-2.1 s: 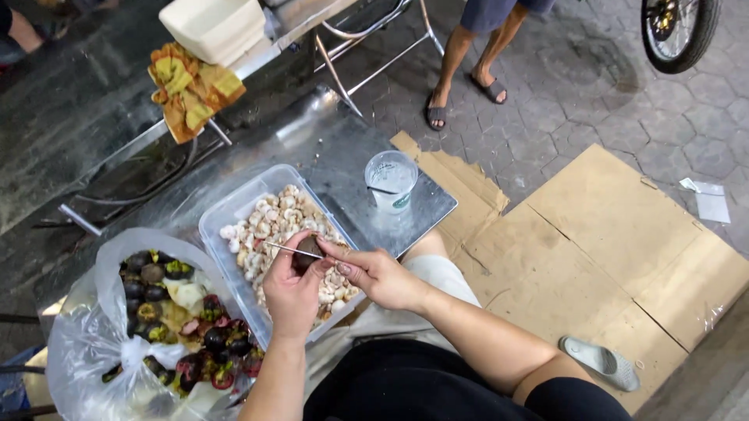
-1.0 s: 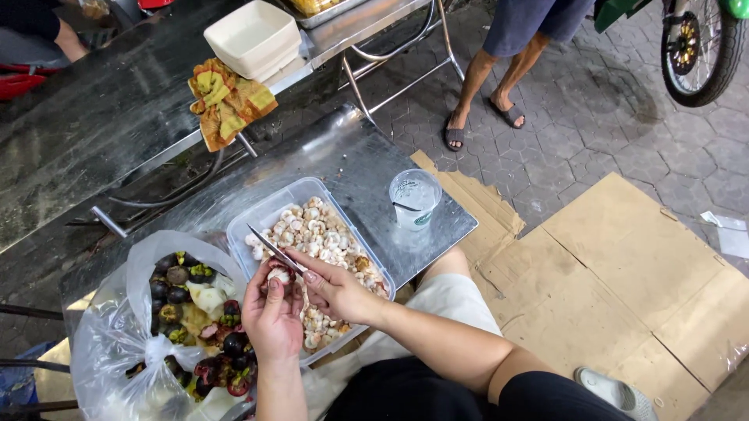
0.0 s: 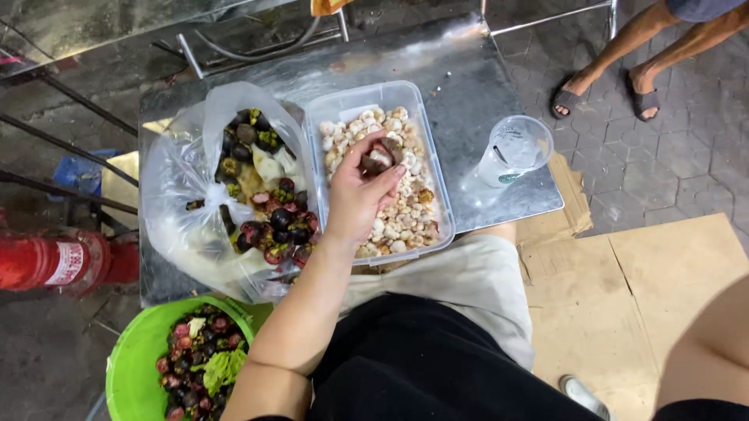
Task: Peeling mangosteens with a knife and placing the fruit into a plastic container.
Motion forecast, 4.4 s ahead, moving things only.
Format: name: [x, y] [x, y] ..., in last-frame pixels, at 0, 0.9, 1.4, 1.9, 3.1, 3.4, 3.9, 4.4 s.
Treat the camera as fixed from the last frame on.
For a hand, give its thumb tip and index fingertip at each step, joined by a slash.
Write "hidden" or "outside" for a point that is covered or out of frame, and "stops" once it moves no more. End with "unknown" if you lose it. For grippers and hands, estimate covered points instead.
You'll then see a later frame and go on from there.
yellow-handled knife: [470, 152] [516, 144] [429, 183] [401, 189] [410, 187] [415, 184] [434, 194] [441, 182]
dark purple mangosteen: [380, 157] [424, 145] [366, 144] [354, 155] [359, 154] [356, 157] [249, 218] hidden
left hand: [401, 170]/[386, 133] [403, 146]/[424, 136] [366, 153]/[363, 128] [364, 172]/[354, 137] [373, 167]/[361, 139] [368, 168]/[357, 141] [263, 218]/[238, 196] [293, 163]/[292, 145]

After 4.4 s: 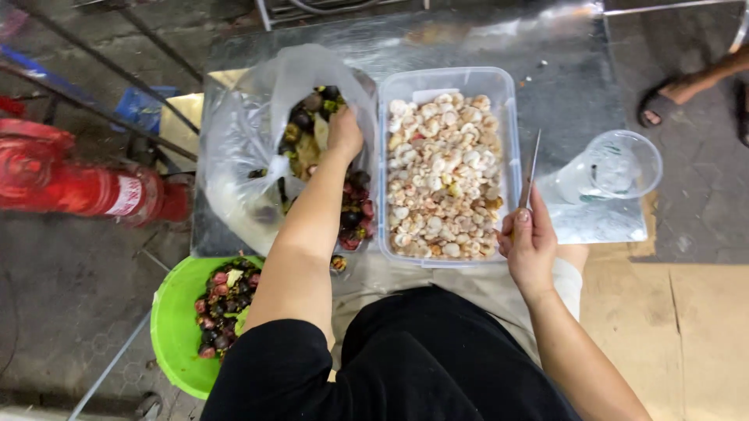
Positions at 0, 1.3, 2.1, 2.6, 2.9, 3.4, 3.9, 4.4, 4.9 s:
yellow-handled knife: [529, 185] [426, 189] [367, 185] [334, 162] [358, 186] [441, 185] [475, 174] [497, 185] [490, 186]
dark purple mangosteen: hidden [409, 170] [349, 188] [297, 196] [298, 177] [387, 162] [438, 140] [431, 145] [446, 154]
left hand: [356, 123]/[359, 103] [414, 190]/[414, 146] [378, 195]/[347, 166] [309, 197]/[287, 172] [301, 200]/[286, 158] [399, 187]/[395, 139] [457, 159]/[445, 117] [444, 165]/[436, 124] [464, 174]/[455, 136]
right hand: [522, 212]/[533, 182] [447, 213]/[440, 162] [381, 210]/[370, 179] [344, 179]/[333, 155] [371, 195]/[355, 169] [481, 214]/[451, 186] [484, 206]/[479, 176] [508, 207]/[501, 179] [498, 210]/[493, 184]

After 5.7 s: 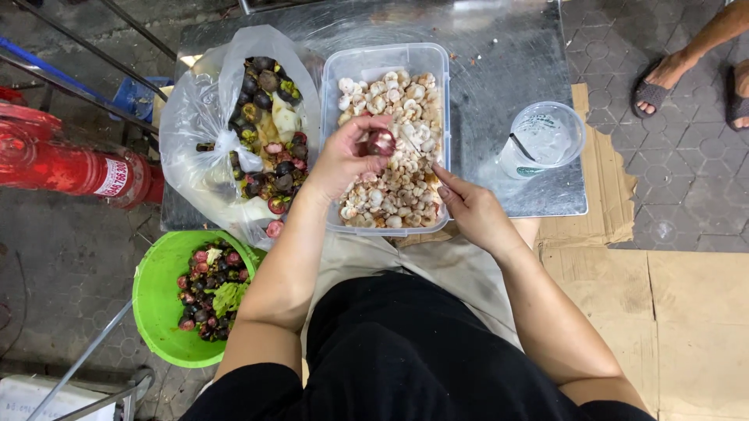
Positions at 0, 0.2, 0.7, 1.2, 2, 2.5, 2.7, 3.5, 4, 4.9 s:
yellow-handled knife: [431, 164] [424, 167] [423, 167] [423, 163] [437, 180] [422, 172] [367, 178] [298, 179] [272, 179] [321, 171]
brownish mangosteen: [268, 81] [268, 81] [268, 81] [268, 81] [282, 100] [291, 113] [285, 152] [289, 171] [266, 189] [299, 152]
left hand: [388, 164]/[386, 126] [383, 160]/[379, 120] [403, 165]/[395, 128] [376, 158]/[365, 114] [308, 93]/[297, 70] [287, 109]/[281, 101] [265, 147]/[275, 131] [307, 186]/[286, 156] [271, 185]/[246, 176] [310, 166]/[297, 130]
right hand: [441, 190]/[435, 165] [441, 196]/[433, 168] [432, 193]/[425, 168] [438, 192]/[433, 165] [431, 206]/[450, 164] [419, 192]/[424, 162] [372, 187]/[363, 163] [315, 196]/[299, 169] [278, 198]/[270, 172] [343, 192]/[324, 168]

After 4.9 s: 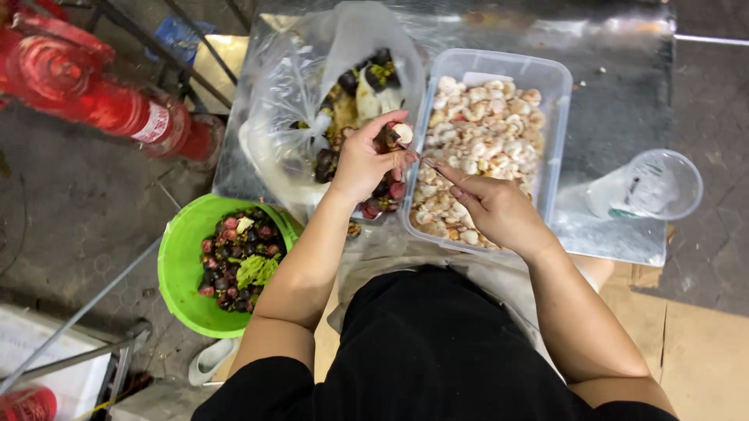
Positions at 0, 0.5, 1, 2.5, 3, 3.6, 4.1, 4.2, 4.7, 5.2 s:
yellow-handled knife: [433, 166] [497, 173] [494, 170] [507, 178] [506, 180] [493, 178] [447, 196] [443, 190] [481, 185] [512, 188]
brownish mangosteen: [394, 137] [449, 134] [460, 140] hidden hidden hidden hidden hidden hidden hidden
reddish mangosteen shell: hidden hidden hidden hidden hidden hidden [382, 149] [400, 150] [430, 149] hidden
left hand: [411, 155]/[406, 114] [453, 151]/[453, 118] [474, 152]/[465, 127] [389, 200]/[392, 196] [399, 199]/[397, 195] [388, 204]/[387, 201] [378, 149]/[376, 137] [396, 147]/[395, 136] [433, 150]/[429, 137] [351, 136]/[349, 117]
right hand: [452, 193]/[438, 164] [501, 197]/[500, 170] [497, 197]/[499, 173] [485, 210]/[519, 172] [486, 212]/[512, 175] [485, 208]/[504, 173] [460, 220]/[455, 192] [457, 221]/[451, 192] [482, 216]/[481, 186] [499, 212]/[513, 180]

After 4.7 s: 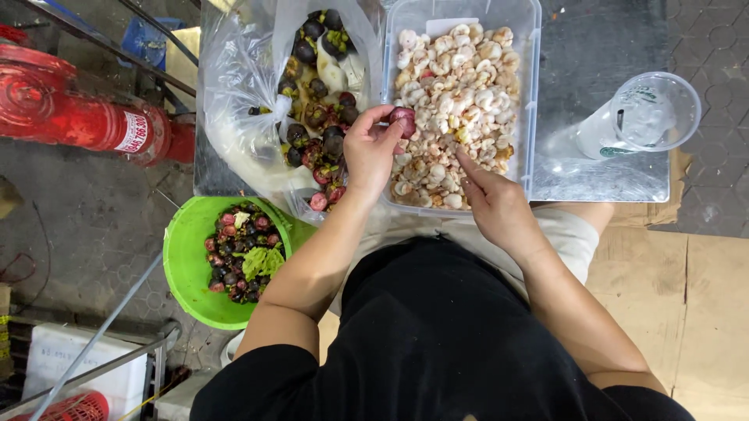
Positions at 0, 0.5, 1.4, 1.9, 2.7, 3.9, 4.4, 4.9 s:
yellow-handled knife: [458, 152] [495, 149] [504, 150] [363, 157] [327, 144] [405, 139] [447, 136] [455, 137]
dark purple mangosteen: hidden hidden [336, 54] [340, 139] [298, 159] [364, 110] [406, 97] [416, 95]
left hand: [404, 122]/[398, 108] [320, 121]/[313, 101] [348, 67]/[333, 36] [362, 165]/[348, 118] [309, 167]/[292, 133] [378, 138]/[373, 93] [415, 120]/[412, 75] [417, 115]/[418, 77]
right hand: [464, 186]/[457, 153] [484, 177]/[495, 139] [501, 176]/[510, 143] [382, 173]/[366, 135] [345, 161]/[326, 135] [429, 168]/[412, 138] [457, 157]/[447, 132] [466, 162]/[458, 134]

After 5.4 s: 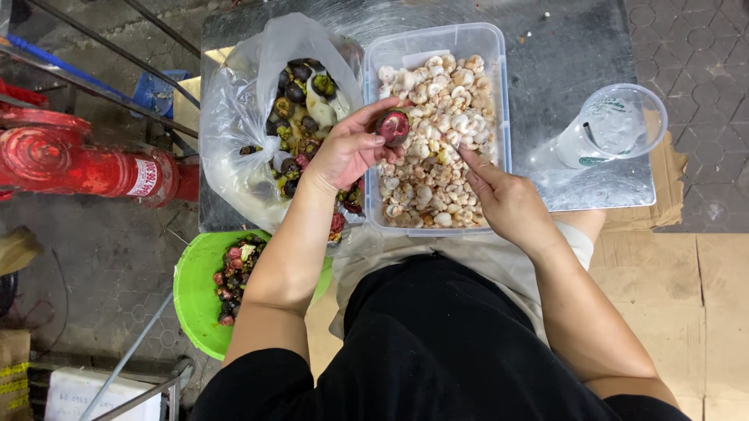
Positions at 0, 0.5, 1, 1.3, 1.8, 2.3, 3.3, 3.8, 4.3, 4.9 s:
yellow-handled knife: [459, 152] [424, 168] [449, 148] [454, 145] [486, 171] [510, 160] [487, 164] [471, 167] [470, 174] [450, 167]
dark purple mangosteen: [392, 126] [388, 150] [389, 134] [380, 131] hidden hidden hidden hidden hidden hidden
dark purple mangosteen: hidden hidden hidden hidden hidden hidden [312, 149] [333, 154] [335, 166] [340, 166]
left hand: [382, 139]/[398, 101] [388, 169]/[398, 127] [398, 155]/[396, 116] [387, 146]/[390, 112] [321, 182]/[317, 150] [330, 107]/[328, 88] [305, 153]/[304, 130] [322, 153]/[330, 136] [322, 163]/[329, 146] [346, 176]/[339, 146]
right hand: [468, 178]/[461, 150] [441, 191]/[428, 167] [455, 176]/[450, 149] [465, 173]/[463, 146] [482, 185]/[497, 150] [501, 192]/[529, 156] [489, 188]/[519, 149] [464, 187]/[478, 147] [465, 190]/[478, 153] [454, 185]/[452, 152]

